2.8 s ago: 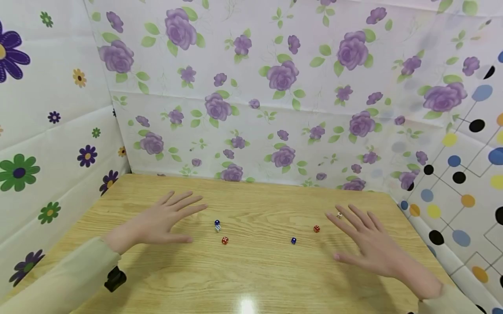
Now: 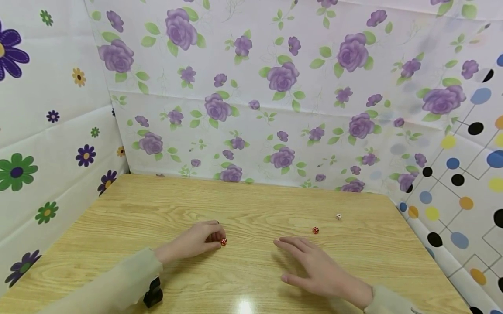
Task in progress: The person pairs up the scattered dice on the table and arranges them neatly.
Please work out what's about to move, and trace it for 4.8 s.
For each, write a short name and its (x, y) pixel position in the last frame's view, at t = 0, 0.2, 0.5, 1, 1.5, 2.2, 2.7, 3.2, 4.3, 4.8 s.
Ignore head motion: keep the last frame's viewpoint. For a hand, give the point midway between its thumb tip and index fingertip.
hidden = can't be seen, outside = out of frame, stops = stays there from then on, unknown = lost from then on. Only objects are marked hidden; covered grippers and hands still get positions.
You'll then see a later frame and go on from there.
red die: (223, 242) (223, 241) (226, 244) (232, 248) (238, 254) (247, 259) (253, 261) stops
left hand: (222, 241) (222, 241) (224, 243) (229, 246) (235, 252) (244, 258) (249, 261) stops
right hand: (275, 254) (274, 254) (272, 254) (271, 254) (266, 251) (262, 251) (257, 257) (255, 259) stops

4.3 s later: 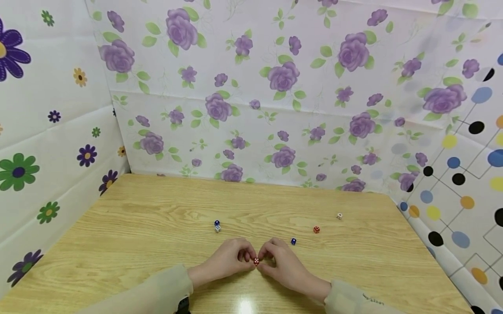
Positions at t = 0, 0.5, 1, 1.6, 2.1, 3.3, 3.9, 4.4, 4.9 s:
red die: (317, 229) (317, 229) (317, 229) (317, 229) (317, 229) (316, 230) (312, 231) (299, 241) (286, 253)
right hand: (255, 260) (254, 260) (261, 252) (304, 211) (312, 218) (311, 228) (307, 231) (294, 240) (281, 253)

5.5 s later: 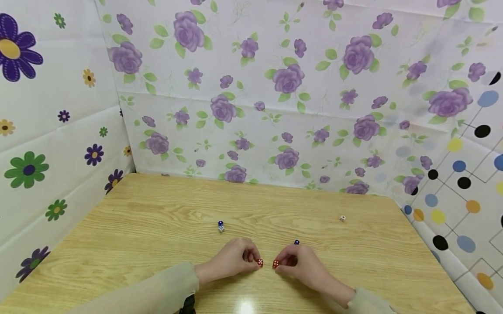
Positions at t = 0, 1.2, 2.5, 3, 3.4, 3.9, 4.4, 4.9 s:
red die: (276, 263) (266, 263) stops
left hand: (256, 261) (255, 261) (255, 261) (255, 261) (255, 261) (255, 261) (249, 250) (222, 224)
right hand: (272, 264) (263, 263) stops

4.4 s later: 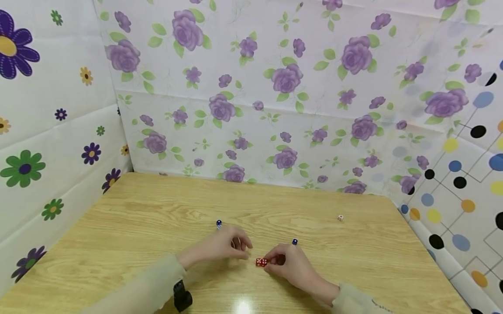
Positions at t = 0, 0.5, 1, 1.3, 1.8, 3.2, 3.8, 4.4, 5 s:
white die with blue pips: (219, 228) (219, 228) (219, 228) (219, 228) (219, 229) (249, 243) (256, 246) stops
left hand: (248, 250) (221, 224) (218, 226) (218, 227) (218, 229) (247, 243) (253, 245) stops

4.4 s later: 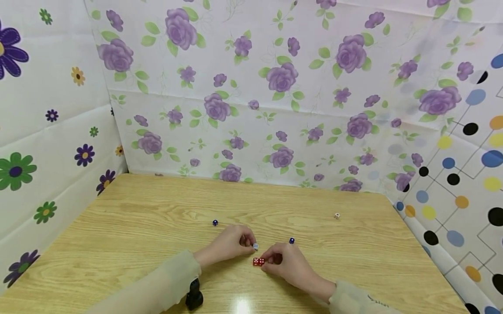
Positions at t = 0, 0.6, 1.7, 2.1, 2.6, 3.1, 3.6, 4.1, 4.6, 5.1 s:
right hand: (258, 261) (258, 261) (258, 261) (258, 261) (272, 230) (309, 197) (329, 199) (331, 213) (331, 214) (324, 214)

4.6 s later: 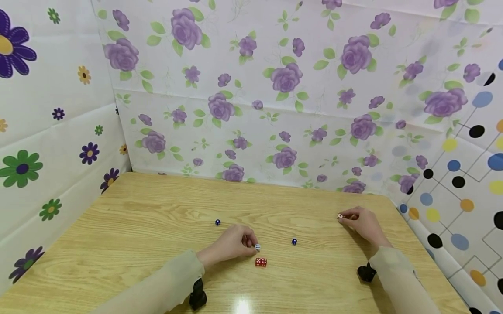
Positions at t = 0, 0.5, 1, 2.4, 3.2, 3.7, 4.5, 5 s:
white die with red pip: (340, 216) (333, 217) (312, 220) (271, 248) (266, 249) stops
right hand: (334, 215) (326, 215) (307, 220) (266, 247) (262, 248) stops

